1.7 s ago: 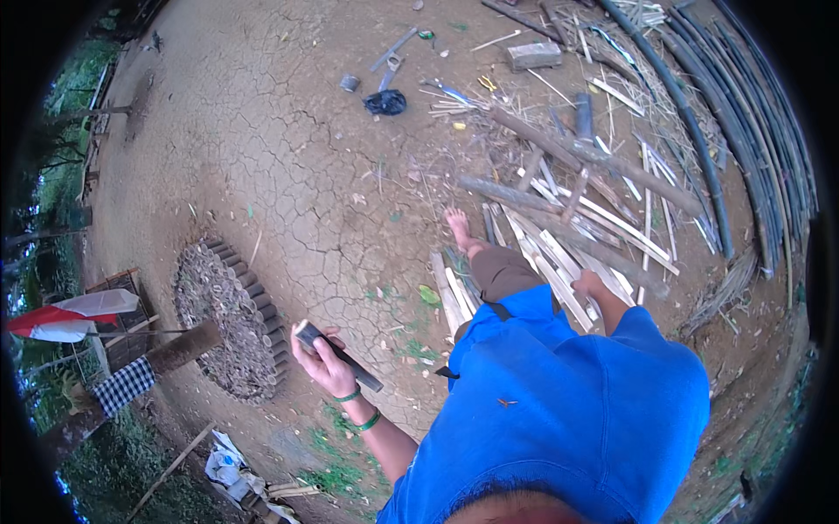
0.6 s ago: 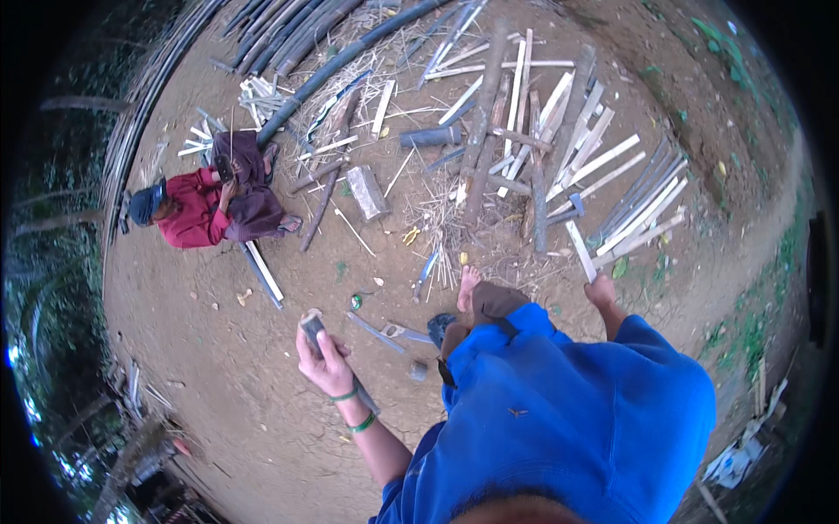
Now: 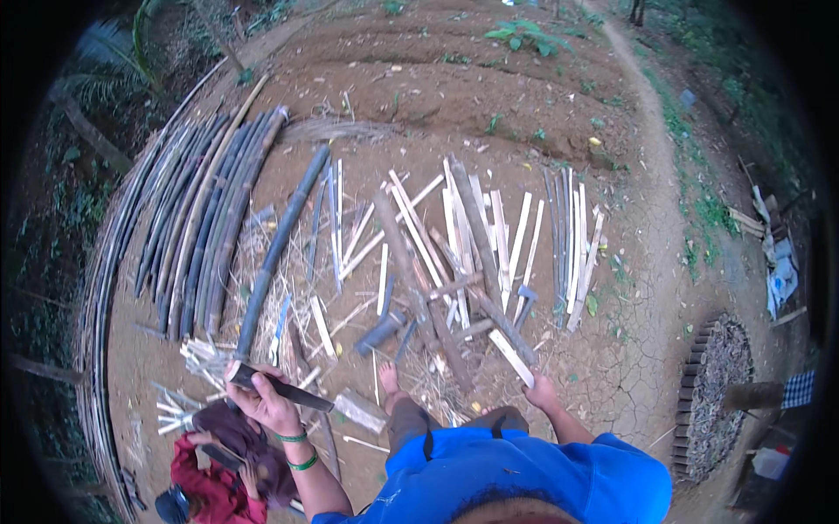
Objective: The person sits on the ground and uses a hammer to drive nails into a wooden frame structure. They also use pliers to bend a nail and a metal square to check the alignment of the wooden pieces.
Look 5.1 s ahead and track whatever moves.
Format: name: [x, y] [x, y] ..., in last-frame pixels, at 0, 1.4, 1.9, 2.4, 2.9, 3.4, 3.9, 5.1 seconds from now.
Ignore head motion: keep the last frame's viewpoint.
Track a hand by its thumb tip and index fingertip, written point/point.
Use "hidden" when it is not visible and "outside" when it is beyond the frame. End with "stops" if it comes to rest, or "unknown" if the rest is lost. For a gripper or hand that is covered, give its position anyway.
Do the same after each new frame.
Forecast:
bamboo slat with nails, dark on one side: [281, 389] [482, 403] [463, 388] [457, 341] [491, 355] [459, 413] [476, 408] [472, 404]
bamboo slat, pale with a blue-grey back: [514, 356] [494, 382] [477, 369] [462, 350] [464, 402] [479, 449] [485, 434] [482, 443]
bamboo slat, pale with a blue-grey back: [510, 360] [488, 384] [471, 371] [457, 352] [456, 401] [476, 447] [483, 433] [479, 434]
right hand: [525, 388]/[530, 377] [475, 421]/[487, 416] [456, 403]/[466, 397] [443, 371]/[452, 372] [457, 406]/[467, 400] [478, 442]/[482, 449] [480, 432]/[487, 437] [461, 463]/[466, 465]

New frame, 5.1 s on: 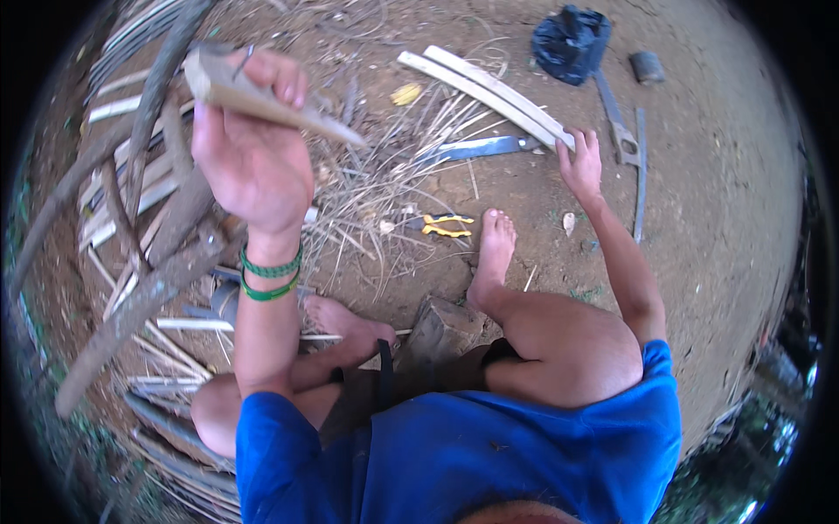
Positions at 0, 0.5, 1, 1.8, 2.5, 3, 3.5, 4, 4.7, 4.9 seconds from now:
bamboo slat with nails, dark on one side: [269, 105] [131, 211] [129, 370] [123, 389] [154, 396] [171, 409] [170, 395] [201, 339] [346, 98] [364, 162]
hatchet with a dark handle: [198, 52] [198, 52] [198, 52] [198, 52] [198, 52] [194, 51] [193, 49] [316, 4] outside [424, 429]
right hand: [559, 142]/[565, 131] [401, 267]/[389, 250] [260, 236]/[257, 213] [276, 273]/[246, 260] [318, 51]/[323, 41] [238, 44]/[241, 29] [224, 41]/[223, 29] [361, 9]/[380, 9] [569, 359]/[590, 305] [440, 387]/[463, 345]

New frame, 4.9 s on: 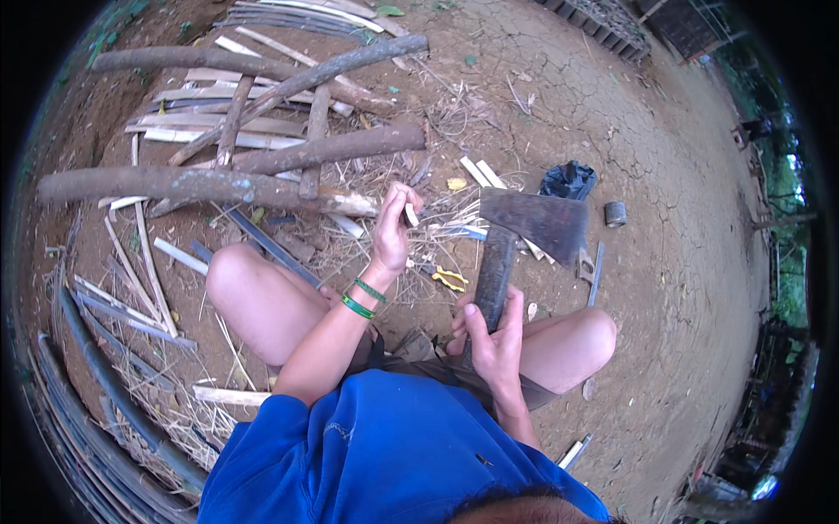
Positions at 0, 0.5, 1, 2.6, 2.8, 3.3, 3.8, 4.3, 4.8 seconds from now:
bamboo slat with nails, dark on one side: [409, 214] [402, 218] [385, 189] [397, 177] [467, 195] [430, 240] stops
bamboo slat, pale with a blue-grey back: [496, 178] [496, 178] [496, 178] [496, 178] [496, 178] [496, 178] [514, 214] [526, 180] [440, 158]
hatchet with a dark handle: [498, 259] [420, 264] [443, 232] [570, 207] [575, 218] [678, 210] [664, 284] [668, 262] [641, 220]
left hand: [397, 191]/[408, 206] [373, 190]/[392, 211] [367, 166]/[387, 187] [251, 214]/[266, 197] [440, 243]/[428, 205] [400, 208]/[399, 209] [509, 202]/[492, 202] [527, 177]/[525, 171] [459, 160]/[454, 156]
right hand: [472, 305]/[489, 284] [438, 305]/[457, 265] [440, 275]/[460, 235] [516, 176]/[523, 180] [527, 184]/[535, 191] [642, 255]/[644, 249] [656, 299]/[652, 298] [642, 287]/[637, 288] [552, 245]/[566, 222]

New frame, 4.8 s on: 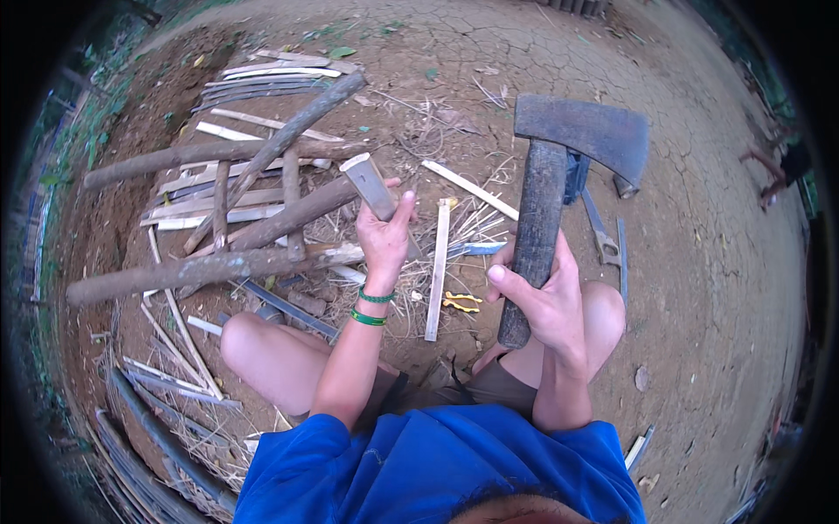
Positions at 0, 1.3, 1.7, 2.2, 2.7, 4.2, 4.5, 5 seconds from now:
bamboo slat, pale with a blue-grey back: [380, 200] [321, 293] [323, 291] [381, 254] [409, 258] [409, 266] stops
bamboo slat, pale with a blue-grey back: [480, 193] [480, 193] [480, 193] [480, 193] [480, 193] [454, 211] [473, 239] [457, 249]
hatchet with a dark handle: [541, 216] [398, 278] [407, 272] [516, 242] [563, 279] [568, 262] [538, 270] [504, 285]
left hand: [408, 193]/[404, 189] [376, 270]/[377, 267] [375, 271]/[376, 273] [402, 254]/[391, 244] [421, 252]/[406, 250] [468, 218]/[466, 225] [482, 243]/[471, 241] [472, 251]/[461, 252]
right hand: [494, 265]/[514, 231] [405, 334]/[419, 306] [410, 318]/[425, 297] [503, 271]/[524, 260] [538, 258]/[555, 251] [558, 264]/[553, 275] [526, 306]/[526, 315] [501, 343]/[515, 332]

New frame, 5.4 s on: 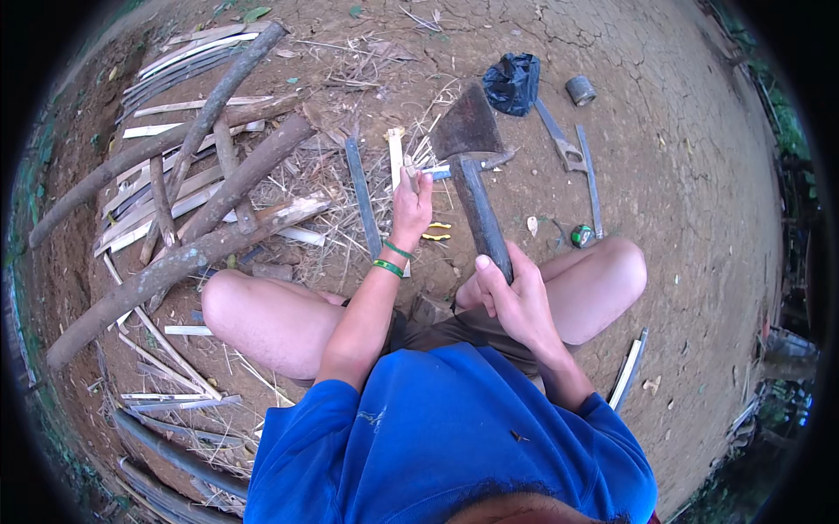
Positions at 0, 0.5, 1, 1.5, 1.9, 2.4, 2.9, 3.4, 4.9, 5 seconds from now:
bamboo slat, pale with a blue-grey back: [413, 177] [375, 167] [386, 152] [435, 167] [238, 198] [207, 211] [220, 211] [212, 211] [195, 196] [189, 200]
hatchet with a dark handle: [476, 196] [508, 189] [574, 147] [549, 73] [445, 63] [517, 180] [498, 185] stops
left hand: [425, 172]/[422, 180] [307, 139]/[346, 136] [250, 188]/[287, 176] [396, 172]/[389, 160] [118, 226]/[148, 171] [82, 254]/[106, 234] [105, 230]/[127, 217] [108, 243]/[128, 226] [172, 207]/[176, 206] [175, 204]/[180, 204]
right hand: [480, 263]/[487, 259] [481, 243]/[491, 235] [511, 156]/[523, 158] [470, 125]/[489, 90] [420, 124]/[438, 120] [499, 201]/[521, 201] [301, 212]/[290, 211] [273, 207]/[263, 212] [190, 206]/[194, 212] [185, 209]/[190, 215]

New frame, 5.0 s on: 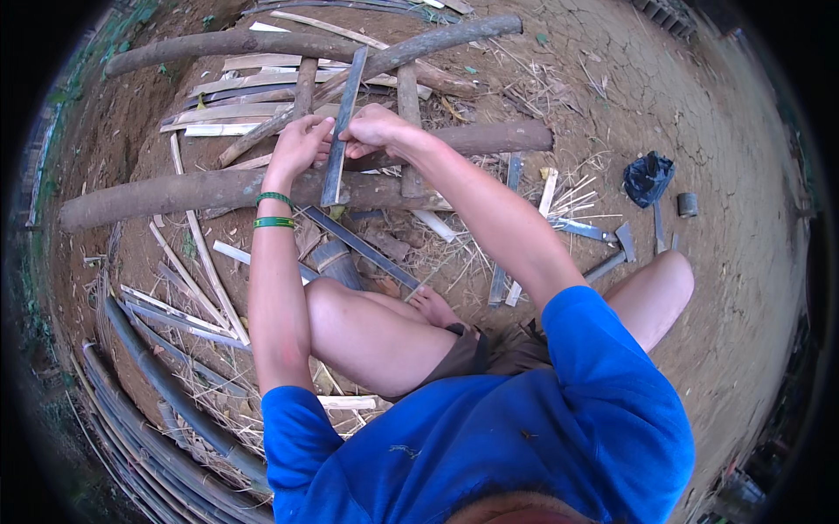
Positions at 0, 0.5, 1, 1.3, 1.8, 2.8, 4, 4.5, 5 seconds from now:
bamboo slat, pale with a blue-grey back: [342, 126] [359, 121] [368, 116] [368, 117] [371, 118] [368, 115] stops
left hand: [333, 120]/[330, 123] [356, 119]/[355, 115] [371, 136]/[361, 119] [372, 137]/[360, 121] [380, 131]/[359, 124] [378, 124]/[363, 130] [370, 124]/[353, 133] stops
right hand: [341, 132]/[342, 141] [358, 124]/[357, 132] [373, 126]/[370, 131] [378, 107]/[383, 109] [423, 67]/[413, 39] [413, 66]/[424, 45] [460, 170]/[460, 130] [471, 169]/[478, 134] [471, 173]/[478, 135]

